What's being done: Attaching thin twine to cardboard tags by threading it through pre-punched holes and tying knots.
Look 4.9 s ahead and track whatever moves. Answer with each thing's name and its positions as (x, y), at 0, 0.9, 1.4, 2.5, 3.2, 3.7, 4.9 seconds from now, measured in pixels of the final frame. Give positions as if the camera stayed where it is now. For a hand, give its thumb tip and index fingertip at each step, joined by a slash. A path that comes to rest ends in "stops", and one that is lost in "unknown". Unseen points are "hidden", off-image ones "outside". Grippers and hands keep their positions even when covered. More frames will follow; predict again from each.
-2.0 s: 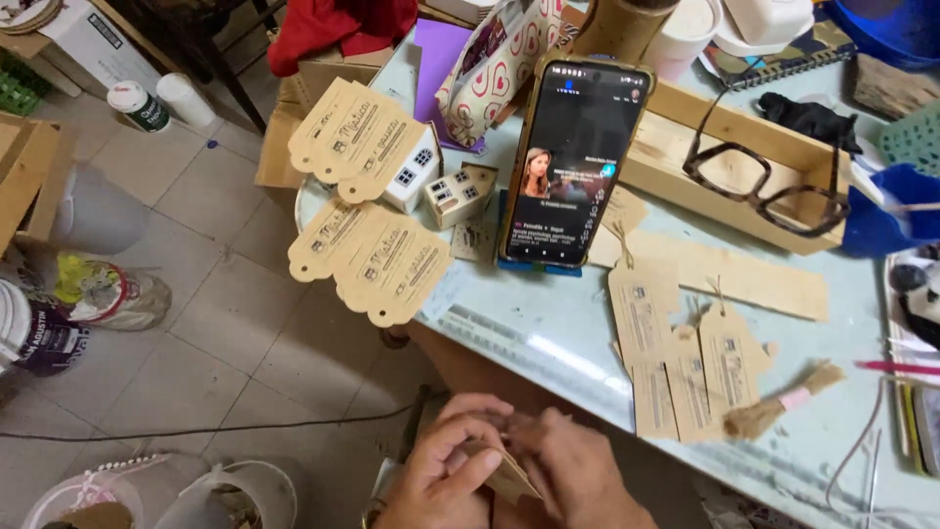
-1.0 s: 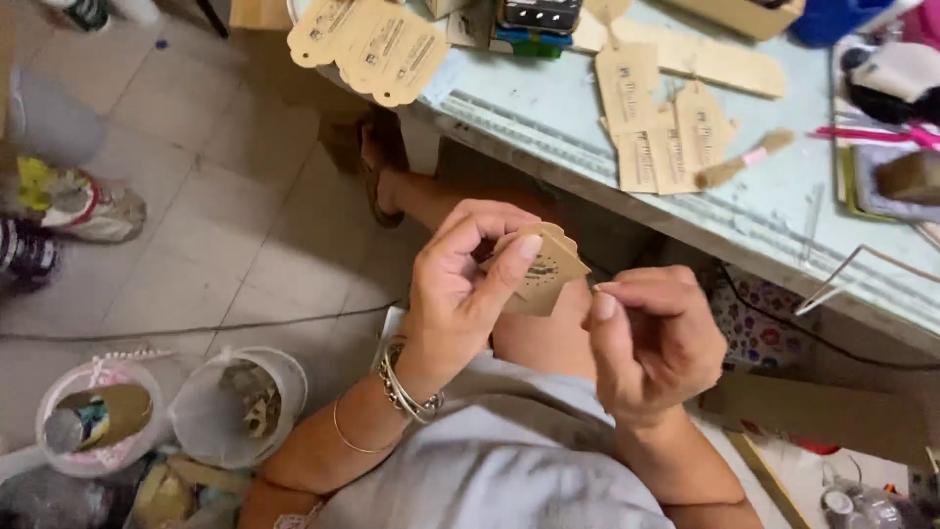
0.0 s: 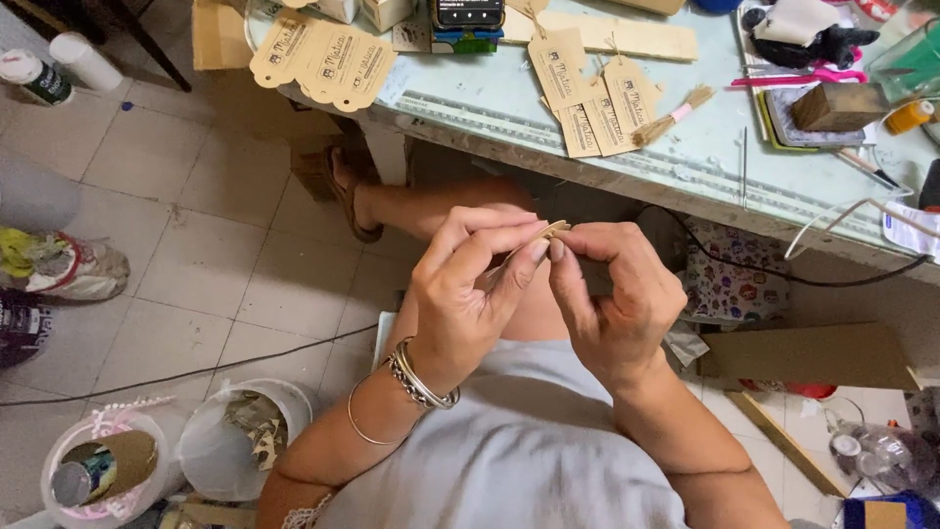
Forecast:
pair of printed kraft cardboard tags: (546, 235) (542, 266) (529, 268) (525, 266) (514, 301) (507, 326) (502, 319)
left hand: (544, 244)/(546, 226) (542, 249)/(558, 232) (500, 232)/(533, 221) (520, 225)/(526, 221) (513, 223)/(517, 223) (546, 251)/(556, 252) (549, 254)/(554, 258)
right hand: (554, 243)/(559, 237) (560, 244)/(556, 243) (551, 244)/(548, 243) (541, 243)/(545, 242) (517, 260)/(516, 258) (555, 243)/(564, 240) (595, 237)/(569, 228)

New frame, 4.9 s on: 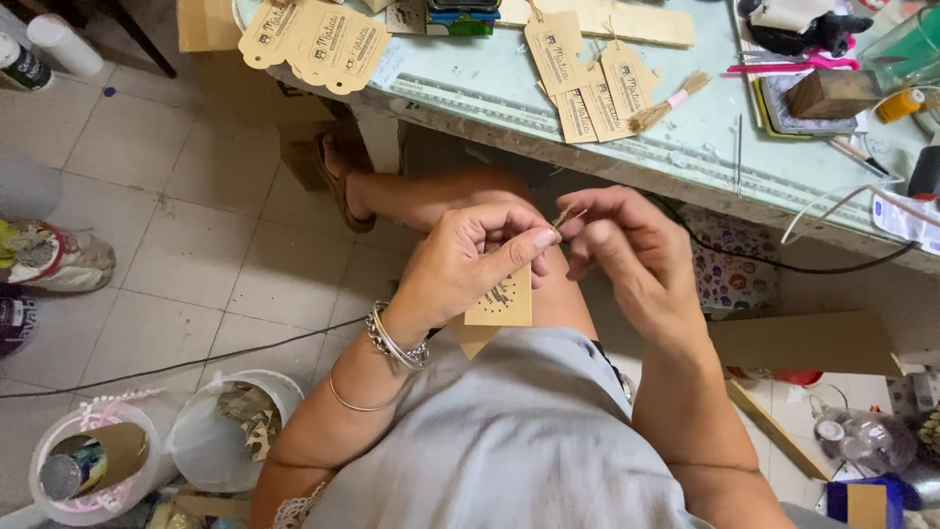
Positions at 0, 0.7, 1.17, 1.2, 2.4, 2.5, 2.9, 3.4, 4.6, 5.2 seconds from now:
pair of printed kraft cardboard tags: (499, 301) (500, 300) (498, 298) (498, 298) (493, 305) (493, 311) (498, 311) (524, 274) hidden (540, 275)
short piece of thin twine: (567, 217) (562, 229) (562, 219) (562, 219) (567, 235) (563, 245) (571, 241) (559, 210) (559, 211) (570, 239)
left hand: (547, 234)/(552, 240) (554, 239)/(558, 244) (550, 234)/(552, 245) (549, 234)/(552, 245) (548, 244)/(550, 249) (550, 250)/(553, 254) (559, 252)/(566, 258) (554, 223)/(563, 203) (547, 219)/(554, 210) (561, 239)/(569, 237)
right hand: (593, 218)/(567, 209) (576, 217)/(574, 219) (610, 193)/(581, 186) (610, 194)/(578, 186) (579, 236)/(555, 211) (564, 248)/(549, 225) (582, 226)/(579, 224) (581, 202)/(576, 205) (562, 212)/(566, 197) (577, 234)/(564, 219)

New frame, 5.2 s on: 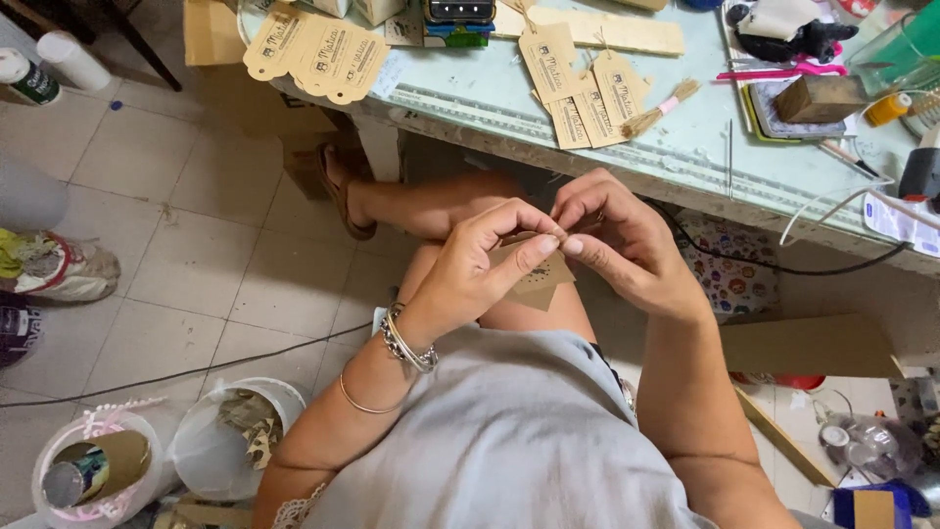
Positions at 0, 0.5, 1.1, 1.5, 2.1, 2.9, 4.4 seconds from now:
short piece of thin twine: (562, 240) (560, 226) (563, 226) (558, 220) (554, 216) (561, 225) (552, 216)
left hand: (554, 239)/(562, 237) (550, 231)/(556, 228) (558, 235)/(562, 230) (550, 231)/(555, 224) (545, 222)/(551, 213) (549, 228)/(556, 224) (546, 227)/(548, 228)
right hand: (570, 235)/(557, 220) (558, 231)/(556, 224) (564, 231)/(565, 228) (560, 228)/(564, 226) (554, 223)/(558, 224) (569, 217)/(558, 209) (576, 220)/(554, 215)

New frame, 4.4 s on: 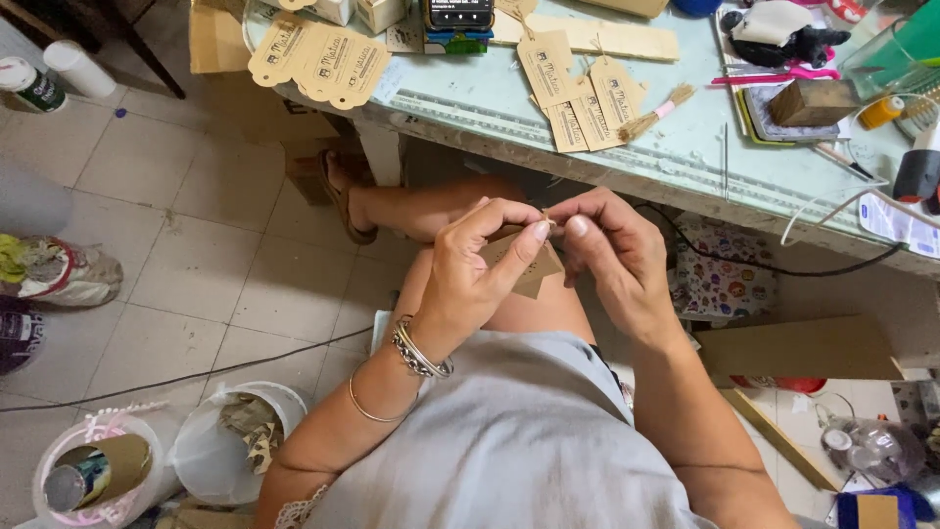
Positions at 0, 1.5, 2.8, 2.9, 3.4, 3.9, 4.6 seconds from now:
pair of printed kraft cardboard tags: (532, 267) hidden (540, 246) (542, 247) (543, 249) (543, 251) (536, 255)
right hand: (573, 221)/(552, 216) (558, 226)/(556, 221) (560, 235)/(556, 225) (557, 234)/(554, 225) (561, 230)/(555, 219) (567, 215)/(562, 208) (571, 210)/(565, 207)

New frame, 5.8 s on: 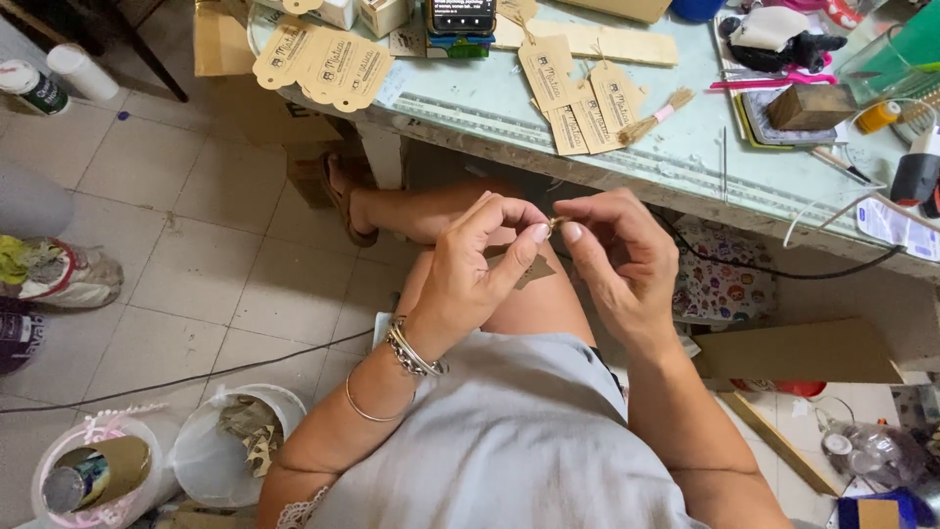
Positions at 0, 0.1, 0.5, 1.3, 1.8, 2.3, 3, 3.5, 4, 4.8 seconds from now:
pair of printed kraft cardboard tags: (532, 269) (529, 262) hidden hidden hidden (532, 283) (524, 282) (501, 317) (503, 310) (523, 295)
left hand: (541, 231)/(545, 225) (538, 228)/(542, 222) (544, 232)/(545, 224) (546, 234)/(545, 228) (540, 232)/(544, 226) (539, 227)/(543, 223) (547, 233)/(552, 213) (545, 251)/(558, 248) (543, 246)/(555, 242) (540, 238)/(554, 236)
right hand: (570, 223)/(563, 204) (574, 226)/(574, 210) (560, 223)/(562, 216) (561, 227)/(562, 225) (554, 235)/(562, 233) (561, 230)/(563, 223) (557, 235)/(555, 229) (577, 224)/(572, 228) (596, 229)/(564, 206) (574, 228)/(561, 233)

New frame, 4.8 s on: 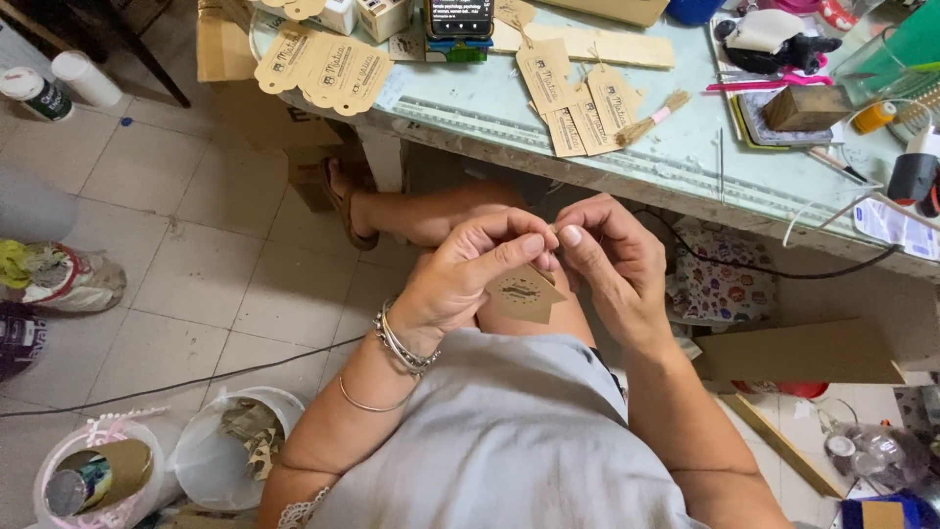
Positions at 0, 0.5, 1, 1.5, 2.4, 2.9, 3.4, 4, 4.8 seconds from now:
pair of printed kraft cardboard tags: (521, 294) (522, 299) (516, 299) (516, 293) (529, 294) (545, 284) stops
short piece of thin twine: (554, 228) (562, 223) (564, 230) (562, 223) (549, 243) (566, 246) (568, 252) stops
ink pad with wooden stamp block: (795, 115) (795, 115) (795, 115) (795, 115) (774, 126) (769, 128) (824, 166) (836, 192) (814, 177)
left hand: (538, 237)/(552, 236) (542, 242)/(552, 242) (544, 239)/(554, 246) (539, 232)/(549, 238) (538, 250)/(541, 255) (555, 251)/(556, 262) (555, 255)/(558, 268) stops
right hand: (572, 227)/(559, 232) (568, 229)/(558, 217) (588, 216)/(577, 219) (571, 227)/(567, 217) (625, 210)/(647, 173) (727, 131)/(820, 113) (761, 183)/(907, 150) (777, 212)/(914, 171) (753, 191)/(893, 156)

